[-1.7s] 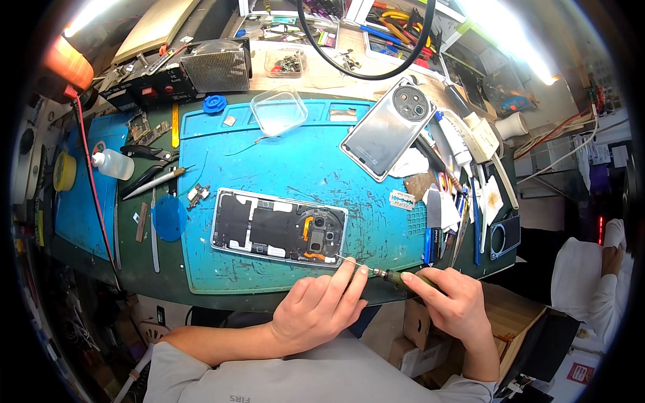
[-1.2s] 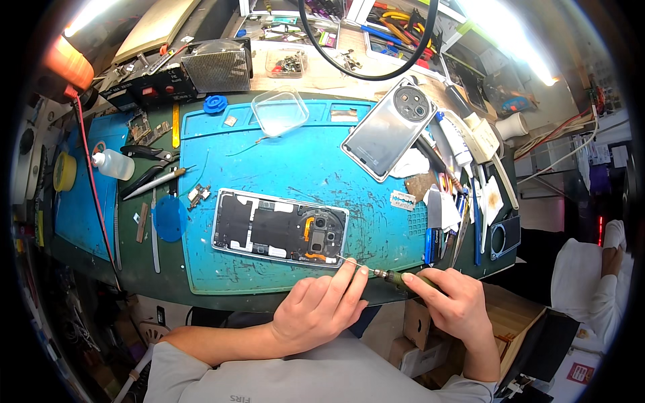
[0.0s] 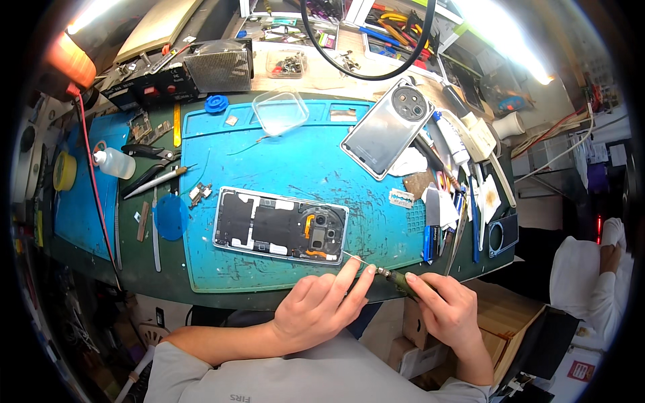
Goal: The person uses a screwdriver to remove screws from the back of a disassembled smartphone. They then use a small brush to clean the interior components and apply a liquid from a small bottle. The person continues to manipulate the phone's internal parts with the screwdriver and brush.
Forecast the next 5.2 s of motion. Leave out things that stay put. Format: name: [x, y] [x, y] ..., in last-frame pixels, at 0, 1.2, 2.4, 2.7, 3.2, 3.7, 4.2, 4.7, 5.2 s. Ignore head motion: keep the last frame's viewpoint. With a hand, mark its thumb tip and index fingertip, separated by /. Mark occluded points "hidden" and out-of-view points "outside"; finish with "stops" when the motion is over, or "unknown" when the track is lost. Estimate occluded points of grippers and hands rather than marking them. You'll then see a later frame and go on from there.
green electric rotary tool with thin metal bit: [400, 280] [398, 281] [396, 282] [394, 283] [416, 280] [422, 264] [417, 258] [401, 246] [401, 247]
left hand: [355, 293]/[367, 267] [352, 297]/[363, 269] [352, 296]/[360, 269] [349, 295]/[360, 270] [330, 285]/[335, 276] [322, 254]/[323, 250] [320, 241]/[320, 242] [308, 235]/[311, 238] [306, 254]/[350, 232]
right hand: [424, 298]/[407, 276] [422, 298]/[404, 276] [423, 300]/[401, 280] [423, 300]/[400, 279] [409, 301]/[426, 269] [409, 281]/[433, 255] [407, 281]/[433, 253] [385, 276]/[409, 241] [388, 275]/[409, 244]

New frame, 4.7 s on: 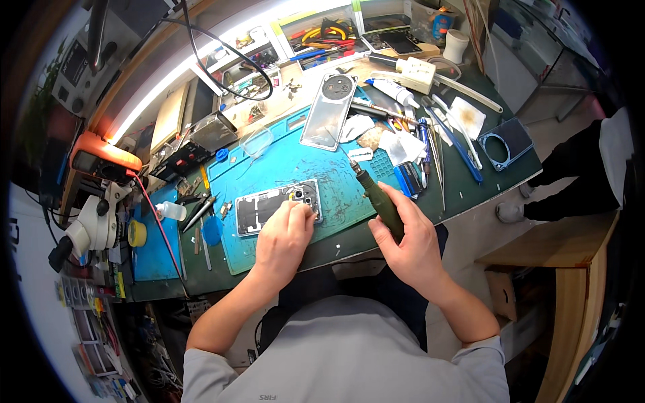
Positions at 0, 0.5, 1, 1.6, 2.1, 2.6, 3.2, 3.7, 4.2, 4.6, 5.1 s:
green electric rotary tool with thin metal bit: [374, 192] [373, 194] [371, 192] [373, 189] [376, 188] [383, 189] [404, 196] [424, 192] [426, 191] [414, 184] [374, 228]
left hand: [307, 216]/[304, 214] [304, 227]/[319, 195] [308, 223]/[337, 196] [307, 221]/[335, 190] [306, 222]/[328, 195] [257, 312]/[254, 308] [256, 325]/[255, 319] [276, 317]/[273, 311] [252, 303]/[252, 279] [270, 242]/[249, 181] [286, 258]/[240, 210]
right hand: [372, 224]/[381, 186] [374, 223]/[380, 188] [374, 220]/[379, 187] [374, 218]/[381, 184] [377, 215]/[384, 182] [382, 219]/[386, 188] [398, 224]/[403, 196] [415, 221]/[419, 189] [416, 216]/[420, 187] [407, 216]/[411, 188] [387, 254]/[365, 215]

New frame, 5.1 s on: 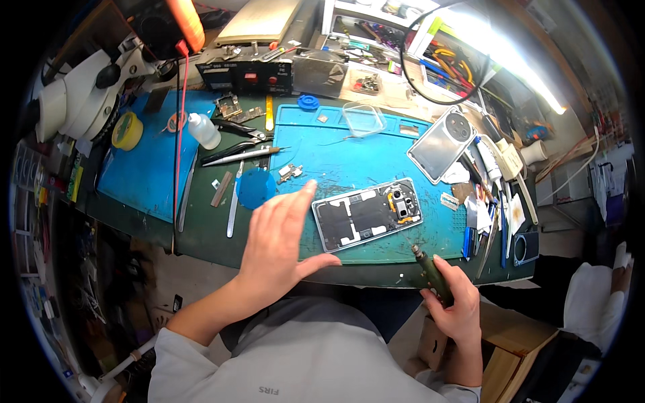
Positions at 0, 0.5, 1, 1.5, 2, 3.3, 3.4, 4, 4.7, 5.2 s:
green electric rotary tool with thin metal bit: [428, 268] [410, 247] [398, 243] [395, 241] stops
left hand: [331, 259]/[318, 187] [335, 258]/[330, 191] [353, 275]/[344, 228] [355, 271]/[352, 228] [350, 267]/[353, 229] [343, 260]/[353, 226] [343, 260]/[353, 226] [341, 259]/[352, 227] stops
right hand: [424, 292]/[433, 256] [428, 273]/[416, 239] [427, 263]/[404, 235] [426, 264]/[401, 237] [429, 265]/[398, 236] [419, 263]/[399, 237] stops

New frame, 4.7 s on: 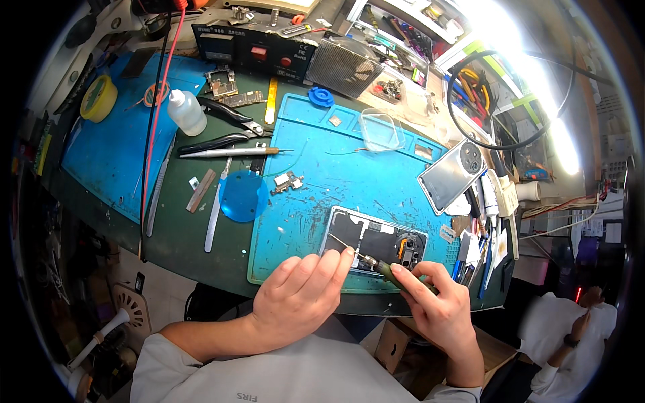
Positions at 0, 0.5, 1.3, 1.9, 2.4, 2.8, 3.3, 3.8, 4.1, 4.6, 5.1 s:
opened smartphone with exposed internals: [375, 240] [375, 240] [375, 240] [375, 240] [375, 240] [375, 240] [375, 240] [375, 240] [371, 240] [362, 283] [379, 224]
green electric rotary tool with thin metal bit: [386, 270] [387, 268] [386, 272] [391, 270] [386, 276] [415, 284] [439, 298] [445, 308] [445, 311] [446, 307] [430, 307]
left hand: [326, 279]/[347, 251] [325, 278]/[347, 252] [324, 280]/[347, 254] [323, 279]/[349, 254] [316, 268]/[314, 241] [319, 238]/[319, 234] [168, 318]/[172, 299] [328, 270]/[361, 202] [325, 257]/[354, 203] [337, 279]/[335, 267] [340, 239]/[337, 221]
right hand: [413, 293]/[393, 268] [411, 291]/[395, 266] [411, 292]/[395, 270] [413, 294]/[399, 268] [405, 298]/[396, 273] [417, 306]/[425, 281] [427, 313]/[448, 294] [430, 327]/[455, 306] [429, 327]/[453, 308] [431, 323]/[455, 303] [421, 323]/[441, 304]

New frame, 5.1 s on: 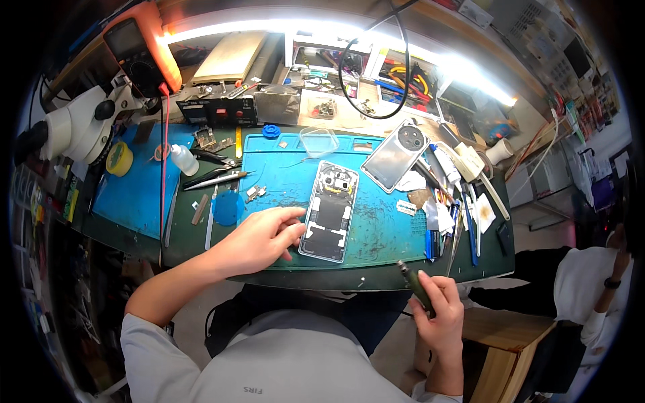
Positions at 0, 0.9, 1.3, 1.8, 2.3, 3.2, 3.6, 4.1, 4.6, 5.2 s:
green electric rotary tool with thin metal bit: [413, 281] [371, 267] [380, 256] [397, 243] [371, 253] [354, 253] [349, 253] stops
left hand: [305, 229]/[307, 221] [330, 306]/[320, 266] [338, 308]/[308, 257] [338, 252]/[316, 199] [324, 287]/[305, 239] [324, 281]/[302, 235] [321, 277]/[305, 238] [313, 272]/[304, 239] [303, 266]/[302, 239] [298, 265]/[301, 237]
right hand: [412, 301]/[419, 273] [404, 283]/[375, 259] [403, 275]/[386, 251] [411, 269]/[403, 238] [393, 276]/[376, 247] [382, 271]/[357, 247] [385, 272]/[353, 248] stops

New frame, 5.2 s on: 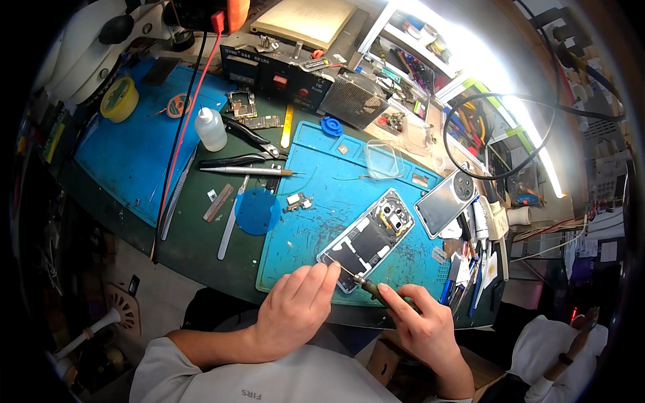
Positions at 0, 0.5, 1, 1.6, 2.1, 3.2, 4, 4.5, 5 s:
green electric rotary tool with thin metal bit: [374, 289] [373, 289] [373, 290] [370, 293] [373, 289] [416, 307] [176, 297] [134, 136] [129, 132]
left hand: [320, 288]/[333, 263] [318, 291]/[332, 263] [318, 292]/[332, 264] [317, 294]/[332, 266] [315, 294]/[335, 263] [300, 238]/[304, 233] [190, 302]/[207, 282] [124, 156]/[116, 135] [159, 199]/[140, 161]
right hand: [401, 313]/[381, 287] [403, 313]/[381, 288] [402, 315]/[380, 288] [402, 317]/[379, 290] [395, 311]/[382, 289] [406, 325]/[424, 303] [269, 356]/[261, 335] [321, 338]/[327, 319] [422, 322]/[436, 306]

